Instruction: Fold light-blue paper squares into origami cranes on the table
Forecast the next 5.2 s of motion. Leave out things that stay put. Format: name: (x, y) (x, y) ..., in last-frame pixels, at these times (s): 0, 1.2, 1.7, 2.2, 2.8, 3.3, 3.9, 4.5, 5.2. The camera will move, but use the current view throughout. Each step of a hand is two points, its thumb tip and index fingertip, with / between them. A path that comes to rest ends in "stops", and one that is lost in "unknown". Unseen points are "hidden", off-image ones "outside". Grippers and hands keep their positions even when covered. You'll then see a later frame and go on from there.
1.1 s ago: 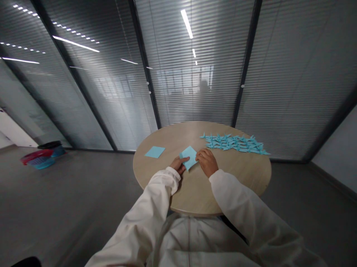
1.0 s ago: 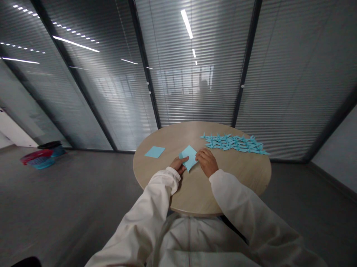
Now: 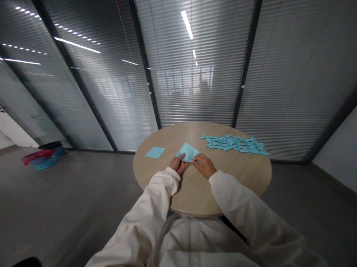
light-blue folded origami paper: (189, 153) (190, 152) (192, 154) (196, 153) (195, 155) stops
left hand: (186, 154)/(187, 150) (194, 160)/(192, 155) (193, 160)/(192, 155) (192, 160)/(188, 153) (191, 157)/(188, 153) (191, 158)/(189, 155) (192, 159)/(189, 156) (189, 155)/(188, 156) (185, 152)/(186, 154)
right hand: (192, 161)/(192, 163) (195, 160)/(196, 162) (194, 160)/(199, 149) unknown

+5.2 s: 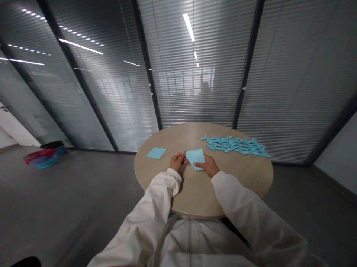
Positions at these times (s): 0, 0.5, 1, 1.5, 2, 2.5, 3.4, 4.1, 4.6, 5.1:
left hand: (187, 153)/(187, 155) (186, 153)/(186, 155) (190, 155)/(190, 159) (194, 159)/(192, 161) (192, 157)/(187, 163) (194, 159)/(192, 162) (195, 159)/(193, 166) (194, 159)/(192, 167) (192, 156)/(193, 156) (191, 156)/(192, 159)
right hand: (194, 165)/(195, 157) (194, 165)/(194, 158) (194, 164)/(194, 158) (194, 164)/(195, 158) (195, 164)/(195, 157) (195, 163)/(196, 157) (196, 162)/(196, 157) (196, 160)/(197, 156) (193, 166)/(193, 160) (199, 156)/(200, 155)

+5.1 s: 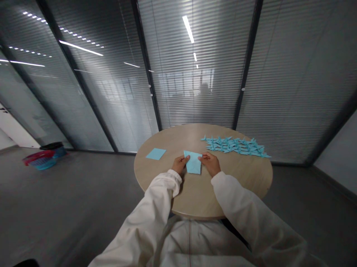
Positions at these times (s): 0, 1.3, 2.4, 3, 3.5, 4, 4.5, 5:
light-blue folded origami paper: (194, 162) (191, 164) (191, 165) (192, 167) (192, 167) (191, 170) stops
right hand: (198, 157)/(199, 156) (198, 162)/(192, 158) (194, 161)/(194, 162) (193, 165)/(194, 168) (193, 166)/(195, 168) (191, 169)/(196, 171) stops

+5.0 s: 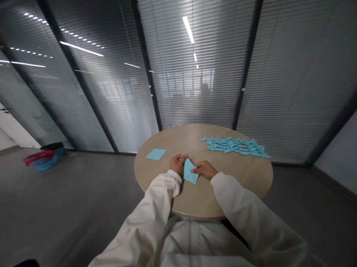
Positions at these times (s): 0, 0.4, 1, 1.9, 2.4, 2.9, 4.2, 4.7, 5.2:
left hand: (188, 155)/(187, 159) (192, 159)/(187, 163) (195, 161)/(187, 165) (194, 161)/(192, 165) (191, 158)/(188, 162) (194, 161)/(189, 161) (185, 154)/(185, 156) (180, 151)/(183, 155) unknown
right hand: (191, 172)/(197, 174) (191, 171)/(196, 173) (191, 170)/(198, 173) (193, 166)/(194, 170) (193, 165)/(194, 170) (193, 164)/(194, 168) (192, 166)/(194, 169) (193, 167)/(192, 163) (196, 164)/(192, 158)

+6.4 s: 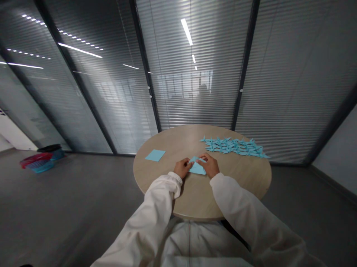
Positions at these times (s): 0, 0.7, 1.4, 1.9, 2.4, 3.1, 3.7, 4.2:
left hand: (194, 163)/(192, 166) (192, 161)/(190, 168) (192, 160)/(190, 167) (192, 161)/(192, 165) (187, 155)/(192, 162) (194, 163)/(195, 165) stops

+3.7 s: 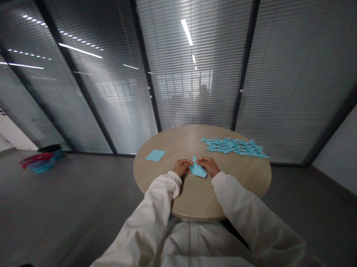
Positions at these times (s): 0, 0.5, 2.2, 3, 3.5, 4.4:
light-blue folded origami paper: (197, 169) (194, 170) (199, 159) (197, 161) stops
left hand: (196, 163)/(194, 165) (194, 162)/(192, 165) (193, 161)/(192, 156) (195, 165)/(193, 156) (196, 166)/(196, 159) (194, 161)/(193, 161)
right hand: (196, 162)/(197, 163) (195, 164)/(196, 165) (197, 162)/(202, 152) (201, 161)/(201, 150) (199, 162)/(198, 154) (200, 158)/(198, 156)

